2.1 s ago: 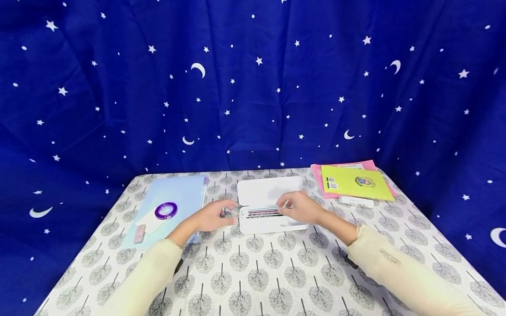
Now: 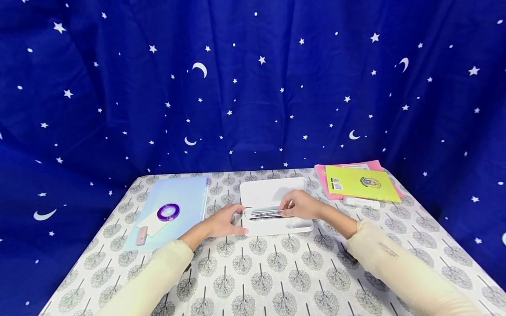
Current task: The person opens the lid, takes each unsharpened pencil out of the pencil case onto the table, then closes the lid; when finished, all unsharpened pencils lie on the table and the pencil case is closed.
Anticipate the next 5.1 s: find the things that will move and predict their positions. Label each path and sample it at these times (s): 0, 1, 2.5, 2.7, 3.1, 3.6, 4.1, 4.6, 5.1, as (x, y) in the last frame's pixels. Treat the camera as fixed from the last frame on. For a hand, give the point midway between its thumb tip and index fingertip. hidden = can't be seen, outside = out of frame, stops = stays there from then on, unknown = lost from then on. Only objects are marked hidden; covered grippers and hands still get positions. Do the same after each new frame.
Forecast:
silver-grey pencil: (281, 216) (278, 234) (282, 243) stops
right hand: (290, 214) (291, 237) (294, 245) (294, 246) (295, 245) (295, 244) (297, 232) (297, 222) (291, 218)

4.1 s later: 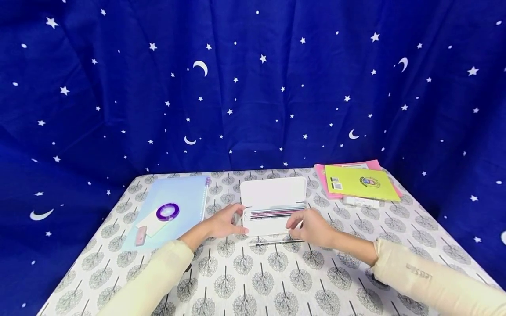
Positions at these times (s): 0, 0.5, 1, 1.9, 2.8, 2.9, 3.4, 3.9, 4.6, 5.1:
black pencil: hidden hidden (278, 216) (278, 215) (278, 217) (278, 217) (279, 216) (280, 221) (287, 232) (287, 240)
right hand: (297, 231) (297, 221) (292, 218) (290, 218) (289, 218) (289, 218) (291, 218) (294, 223) (300, 234) (302, 241)

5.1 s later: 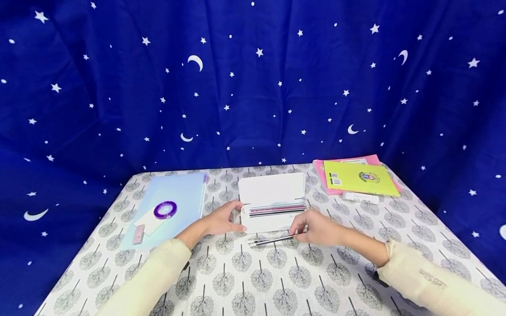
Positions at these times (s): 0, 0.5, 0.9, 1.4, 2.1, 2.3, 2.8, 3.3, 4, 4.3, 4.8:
right hand: (301, 238) (301, 242) (298, 242) (297, 243) (302, 242) (303, 241) (304, 239) (299, 225) (294, 213) stops

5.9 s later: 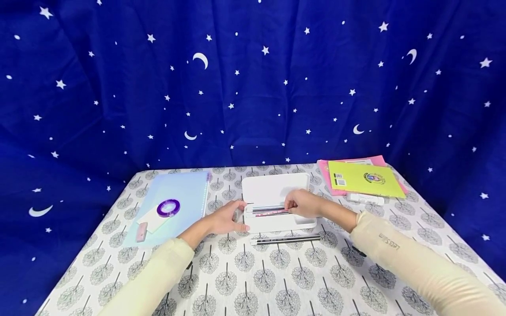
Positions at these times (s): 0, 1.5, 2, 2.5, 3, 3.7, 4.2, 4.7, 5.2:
pink patterned pencil: (282, 212) (285, 208) (286, 206) (296, 214) (292, 237) (289, 240) (291, 242) stops
right hand: (297, 211) (301, 208) (306, 207) (315, 217) (313, 237) (305, 241) (308, 245) stops

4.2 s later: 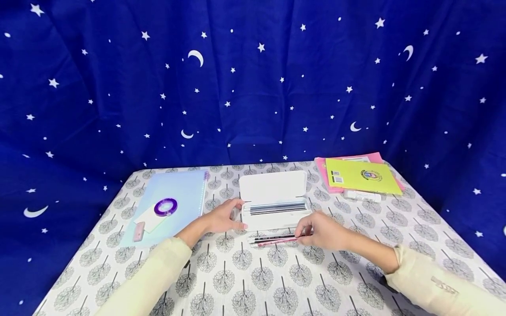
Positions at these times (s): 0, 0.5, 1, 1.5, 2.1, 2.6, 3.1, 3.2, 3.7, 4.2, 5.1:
right hand: (306, 242) (306, 241) (305, 244) (306, 242) (305, 240) (303, 238) (297, 229) (297, 228) (292, 219) (287, 214) (286, 213)

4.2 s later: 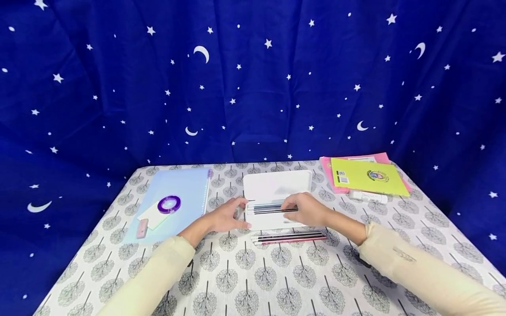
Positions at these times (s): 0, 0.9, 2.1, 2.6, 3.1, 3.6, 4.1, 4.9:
dark slim pencil: (281, 212) (281, 212) (281, 211) (281, 211) (282, 210) (284, 211) (285, 217) (290, 232)
right hand: (291, 214) (290, 213) (288, 213) (289, 215) (290, 213) (290, 213) (292, 219) (301, 235)

